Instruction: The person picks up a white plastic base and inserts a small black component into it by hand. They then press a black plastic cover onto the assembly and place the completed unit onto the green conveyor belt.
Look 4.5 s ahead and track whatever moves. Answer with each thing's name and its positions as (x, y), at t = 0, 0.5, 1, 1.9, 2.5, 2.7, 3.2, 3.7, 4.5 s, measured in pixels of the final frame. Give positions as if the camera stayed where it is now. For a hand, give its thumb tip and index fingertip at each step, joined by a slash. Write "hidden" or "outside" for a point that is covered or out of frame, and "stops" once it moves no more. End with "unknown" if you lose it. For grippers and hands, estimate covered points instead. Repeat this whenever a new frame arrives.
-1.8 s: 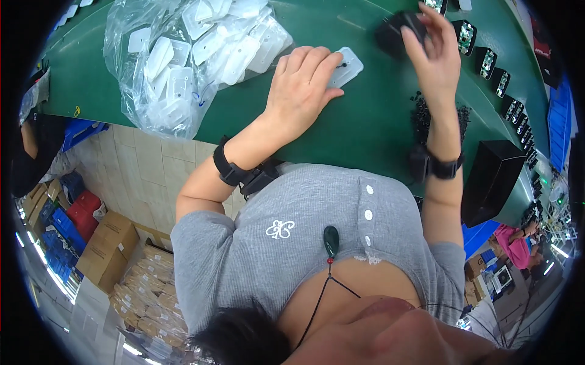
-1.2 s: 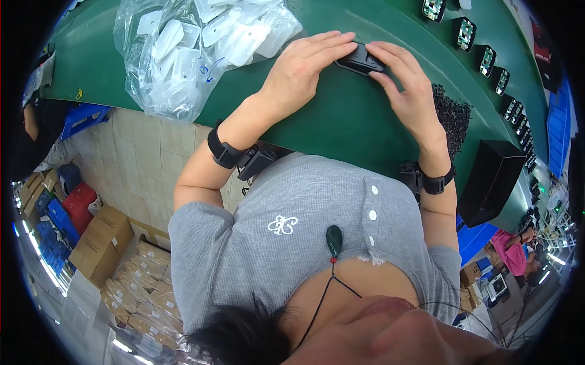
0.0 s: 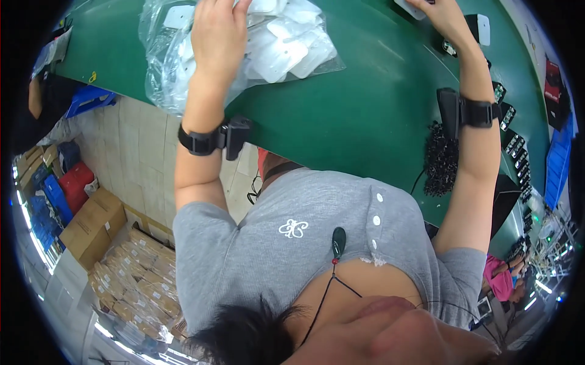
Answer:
white plastic base: hidden (251, 5) (251, 39) (409, 117) (405, 114) (403, 115) (403, 120) (399, 105) (404, 107)
small black pin: hidden hidden hidden (410, 114) (399, 113) (397, 114) (398, 110) (398, 107) (401, 107)
left hand: outside (244, 6)/outside (243, 45)/(228, 31) (405, 117)/(411, 114) (393, 116)/(397, 107) (393, 118)/(394, 111) (395, 119)/(391, 116) (394, 103)/(391, 100) (396, 103)/(391, 101)
right hand: outside (466, 55)/(472, 49) (430, 116)/(436, 115) (415, 119)/(419, 113) (403, 120)/(408, 122) (400, 120)/(405, 122) (403, 126)/(422, 123) (396, 112)/(416, 108) (401, 113)/(406, 112)

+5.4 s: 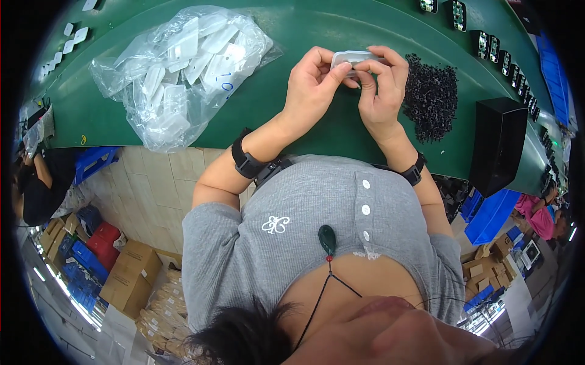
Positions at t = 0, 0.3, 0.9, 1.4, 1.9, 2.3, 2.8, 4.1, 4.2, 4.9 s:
white plastic base: (356, 61) (352, 67) (320, 61) (324, 66) (332, 74) (346, 66) (364, 58) hidden hidden hidden
small black pin: (355, 65) (342, 62) (320, 57) (324, 64) hidden hidden hidden hidden hidden hidden
black plastic cover: hidden hidden hidden outside (354, 59) (343, 71) (355, 47) hidden hidden hidden
white plastic base: hidden hidden hidden hidden hidden hidden hidden (218, 87) (252, 69) (308, 74)
left hand: (348, 64)/(343, 64) (347, 67)/(344, 67) (311, 38)/(312, 39) (329, 83)/(319, 49) (309, 72)/(330, 46) (300, 74)/(332, 57) (340, 69)/(335, 44) (207, 74)/(207, 64) (235, 73)/(236, 62) (297, 67)/(313, 51)
right hand: (356, 65)/(362, 63) (355, 71)/(362, 54) outside outside (365, 74)/(364, 50) (349, 83)/(343, 61) (357, 66)/(361, 30) (403, 47)/(412, 41) (398, 53)/(409, 47) (387, 59)/(386, 51)

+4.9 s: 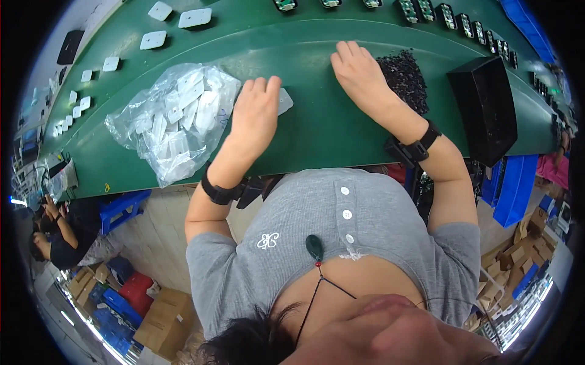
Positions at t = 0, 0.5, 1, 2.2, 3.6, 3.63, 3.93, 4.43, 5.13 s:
white plastic base: (281, 101) (324, 102) (331, 87) (316, 88) (291, 92) (290, 91) (291, 84) (289, 92) (294, 78)
small black pin: hidden (324, 81) (333, 86) hidden (291, 89) (290, 89) (294, 83) hidden hidden
black plastic cover: (285, 4) (285, 4) (285, 4) (285, 4) (263, 4) (262, 4) (316, 36) (292, 79) (292, 84)
left hand: (271, 98)/(279, 81) (319, 94)/(319, 87) (327, 91)/(330, 82) (301, 89)/(302, 90) (288, 85)/(281, 72) (290, 88)/(279, 72) (287, 102)/(282, 75) (273, 97)/(277, 72) (283, 106)/(283, 79)
right hand: (347, 67)/(343, 60) (332, 83)/(332, 76) (339, 88)/(339, 84) (310, 99)/(319, 87) (257, 3)/outside (259, 5)/outside (320, 43)/(320, 18) (313, 84)/(296, 63) (310, 90)/(291, 73)

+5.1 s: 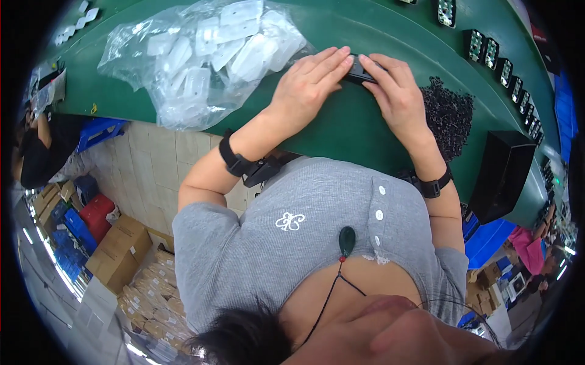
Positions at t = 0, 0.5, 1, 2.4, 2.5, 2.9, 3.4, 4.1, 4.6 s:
white plastic base: (366, 67) (375, 59) hidden (484, 8) (484, 8) hidden hidden hidden hidden
black plastic cover: (360, 70) (370, 46) hidden (475, 11) (475, 11) hidden hidden hidden hidden
white plastic base: hidden hidden hidden (200, 42) (256, 47) (392, 108) (389, 116) (391, 88) (390, 91)
small black pin: hidden hidden hidden hidden (428, 82) (405, 103) (395, 100) hidden hidden
left hand: (334, 85)/(350, 59) (358, 79)/(348, 55) (212, 52)/(198, 42) (201, 54)/(180, 33) (246, 63)/(233, 29) (382, 95)/(398, 88) (379, 99)/(385, 96) (382, 95)/(380, 94) (373, 88)/(373, 88)
right hand: (371, 84)/(364, 58) (377, 55)/(390, 25) outside (437, 84)/(440, 83) (430, 89)/(430, 82) (411, 107)/(413, 89) (399, 104)/(404, 102) (387, 99)/(392, 102) (385, 97)/(394, 86)

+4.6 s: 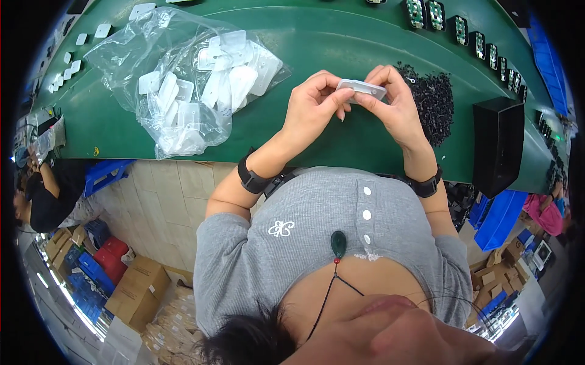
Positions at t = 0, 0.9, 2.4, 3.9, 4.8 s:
white plastic base: (362, 89) (333, 71) (367, 22) hidden hidden
black plastic cover: hidden (364, 40) (350, 14) hidden hidden
white plastic base: hidden hidden hidden (342, 92) (357, 88)
left hand: (345, 89)/(345, 90) (322, 90)/(327, 62) (299, 79)/(285, 58) (329, 97)/(339, 86) (346, 91)/(350, 82)
right hand: (358, 95)/(365, 83) (372, 45)/(380, 23) (364, 24)/outside (400, 60)/(406, 58) (362, 91)/(364, 89)

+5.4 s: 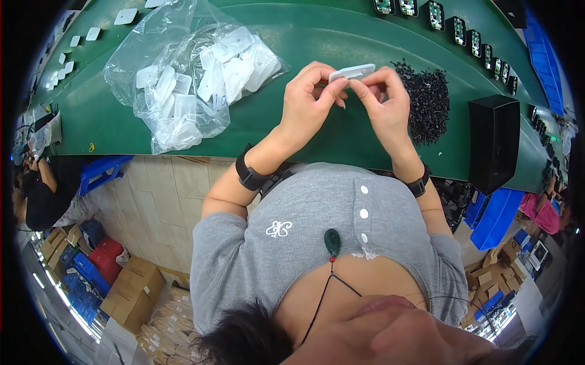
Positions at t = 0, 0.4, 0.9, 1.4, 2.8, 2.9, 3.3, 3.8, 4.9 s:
white plastic base: (352, 73) (350, 76) (325, 80) (330, 68) (349, 63) (353, 68) (347, 77) (340, 87) hidden
small black pin: (340, 78) (333, 77) (324, 76) (329, 66) hidden hidden hidden (346, 87) hidden
black plastic cover: hidden hidden hidden (357, 43) (333, 53) (338, 58) (344, 79) (359, 70) (347, 86)
left hand: (343, 80)/(342, 83) (339, 80)/(339, 82) (324, 64)/(320, 57) (321, 85)/(321, 53) (323, 71)/(317, 46) (328, 74)/(323, 50) (327, 89)/(337, 60) (322, 93)/(329, 55) (312, 91)/(334, 73)
right hand: (349, 88)/(357, 83) (348, 84)/(359, 67) outside (363, 47)/(369, 24) (336, 68)/(336, 29) (339, 74)/(340, 34) (351, 87)/(352, 71) (369, 84)/(370, 62) (350, 100)/(346, 81)

